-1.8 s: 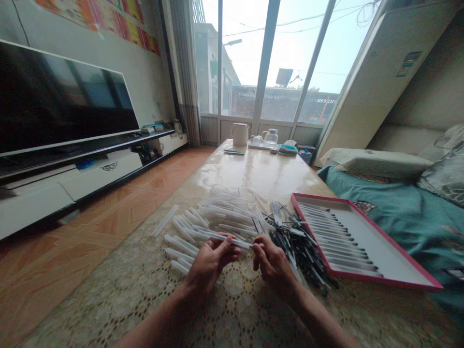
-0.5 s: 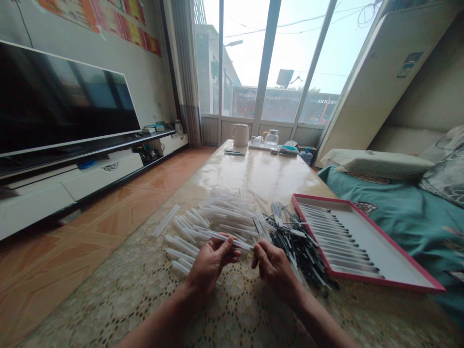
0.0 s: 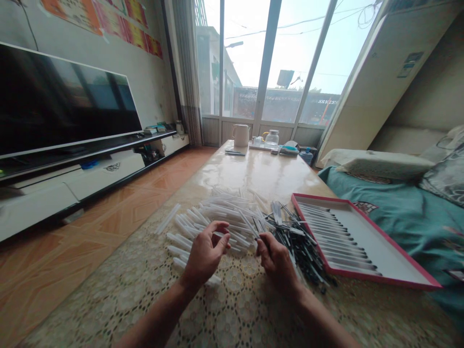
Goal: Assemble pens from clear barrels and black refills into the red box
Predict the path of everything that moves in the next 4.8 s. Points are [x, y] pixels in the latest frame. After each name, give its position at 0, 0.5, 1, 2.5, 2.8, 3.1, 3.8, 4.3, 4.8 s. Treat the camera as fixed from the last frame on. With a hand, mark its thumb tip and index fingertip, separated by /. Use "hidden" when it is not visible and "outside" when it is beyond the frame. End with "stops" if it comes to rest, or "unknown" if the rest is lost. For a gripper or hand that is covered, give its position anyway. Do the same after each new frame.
clear pen with black refill: [249, 227] [253, 226] [250, 227] [238, 248] [239, 247] [241, 241] [324, 199] [312, 199] [312, 205]
left hand: [234, 236]/[232, 227] [209, 220]/[210, 217] [213, 223]/[214, 220] [230, 238]/[228, 242] [231, 238]/[229, 242] [230, 235]/[230, 229] [245, 267]/[249, 267] [240, 257]/[243, 260] [233, 246]/[235, 249]
right hand: [259, 242]/[256, 245] [260, 240]/[257, 241] [260, 242]/[257, 245] [251, 254]/[253, 263] [249, 253]/[251, 266] [250, 245]/[251, 258] [325, 203]/[321, 201] [311, 200]/[313, 198] [292, 214]/[288, 214]

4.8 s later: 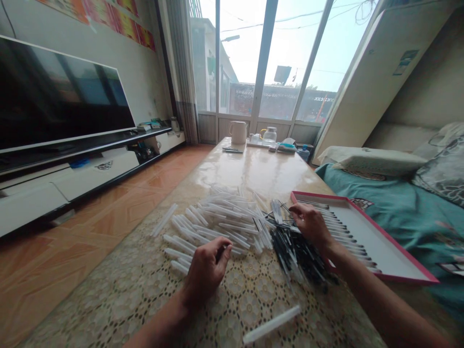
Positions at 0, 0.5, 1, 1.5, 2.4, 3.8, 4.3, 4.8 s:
clear pen barrel: hidden hidden [226, 242] [219, 240] [212, 232] [214, 232] [216, 229] [221, 235]
black pen refill: hidden hidden hidden hidden [281, 226] [250, 242] hidden hidden
left hand: [233, 248]/[236, 250] [233, 247]/[234, 251] [232, 240]/[236, 240] [222, 230]/[225, 240] [209, 230]/[212, 232] [215, 230]/[214, 229] [210, 233]/[212, 228] [217, 236]/[217, 232]
right hand: [292, 213]/[288, 212] [272, 223]/[270, 222] [248, 247]/[247, 251] [272, 210]/[278, 208] [277, 234]/[270, 230] [265, 249]/[260, 247] [283, 230]/[280, 231] [293, 263]/[288, 259]

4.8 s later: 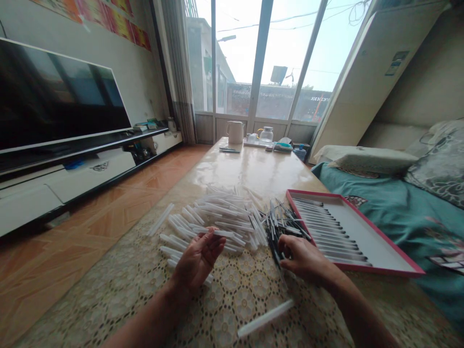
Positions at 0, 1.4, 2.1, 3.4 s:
clear pen barrel: [217, 233] [225, 239] stops
left hand: [213, 234]/[212, 230] [226, 237]/[222, 236] [227, 238]/[226, 238] [230, 239]/[229, 239]
right hand: [287, 259]/[282, 255] [246, 248]/[248, 248] [247, 246]/[246, 247] [251, 242]/[251, 260]

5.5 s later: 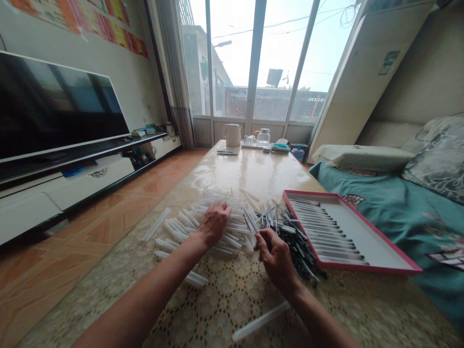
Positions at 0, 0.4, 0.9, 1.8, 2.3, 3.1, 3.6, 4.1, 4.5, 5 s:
clear pen barrel: [251, 221] [251, 222] [251, 222] [250, 222] [251, 222] [250, 225] [251, 224] [241, 241] [231, 244] [228, 248]
left hand: [227, 215]/[232, 217] [226, 214]/[229, 217] [228, 214]/[230, 211] [232, 218]/[234, 214] [233, 217]/[236, 213] [222, 219]/[226, 220] [225, 216]/[227, 217] [214, 229]/[210, 228] [217, 233]/[217, 237] [220, 237]/[221, 243]
right hand: [257, 236]/[256, 241] [257, 237]/[255, 241] [257, 236]/[255, 241] [257, 236]/[255, 241] [257, 236]/[256, 241] [256, 238]/[254, 240] [257, 238]/[255, 240] [253, 253]/[249, 249] [250, 257]/[245, 255] [244, 254]/[246, 262]

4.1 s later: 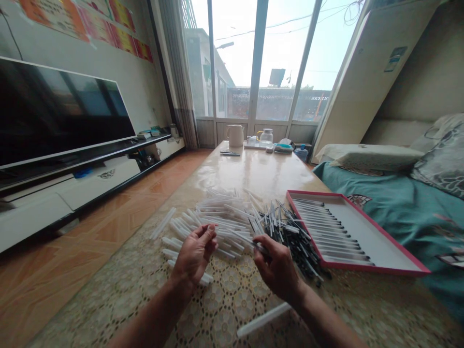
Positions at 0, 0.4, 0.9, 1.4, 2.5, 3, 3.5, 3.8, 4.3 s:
clear pen barrel: [244, 240] [234, 242] [232, 246] [235, 248] [307, 194] [300, 195] [302, 199] stops
clear pen barrel: [264, 319] [264, 319] [264, 319] [264, 319] [264, 319] [264, 319] [260, 313] [256, 250] [220, 239]
left hand: [218, 228]/[214, 228] [221, 232]/[221, 236] [224, 236]/[225, 242] [226, 238]/[227, 243] [234, 246]/[234, 238] [231, 243]/[232, 238] [228, 239]/[230, 235] [230, 239]/[231, 236] [228, 236]/[229, 239]
right hand: [257, 252]/[253, 248] [253, 256]/[248, 254] [247, 253]/[250, 261] [246, 255]/[248, 269] [317, 196]/[313, 198] [305, 194]/[304, 195] [298, 311]/[289, 309] [284, 269]/[285, 270] [263, 217]/[263, 218]

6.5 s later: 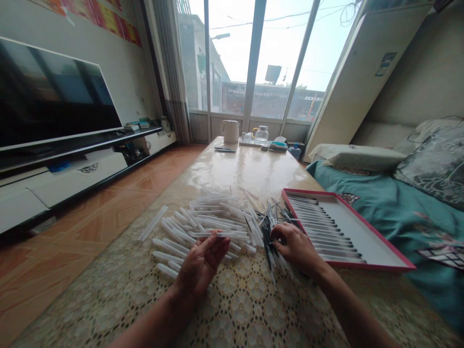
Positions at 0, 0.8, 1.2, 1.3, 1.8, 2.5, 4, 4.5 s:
clear pen barrel: [215, 234] [219, 239] [220, 239] [220, 240] [221, 240] [221, 240] [222, 242] [243, 223]
left hand: [217, 238]/[216, 233] [226, 239]/[223, 236] [229, 240]/[228, 238] [229, 240]/[228, 239] [230, 241]/[228, 239] [230, 241]/[229, 239] [230, 242]/[230, 241] [214, 232]/[216, 228]
right hand: [277, 241]/[273, 240] [244, 246]/[246, 245] [244, 241]/[246, 248] [246, 238]/[247, 253] [248, 240]/[247, 253] [247, 242]/[247, 257] [246, 244]/[248, 260] [253, 240]/[250, 246]

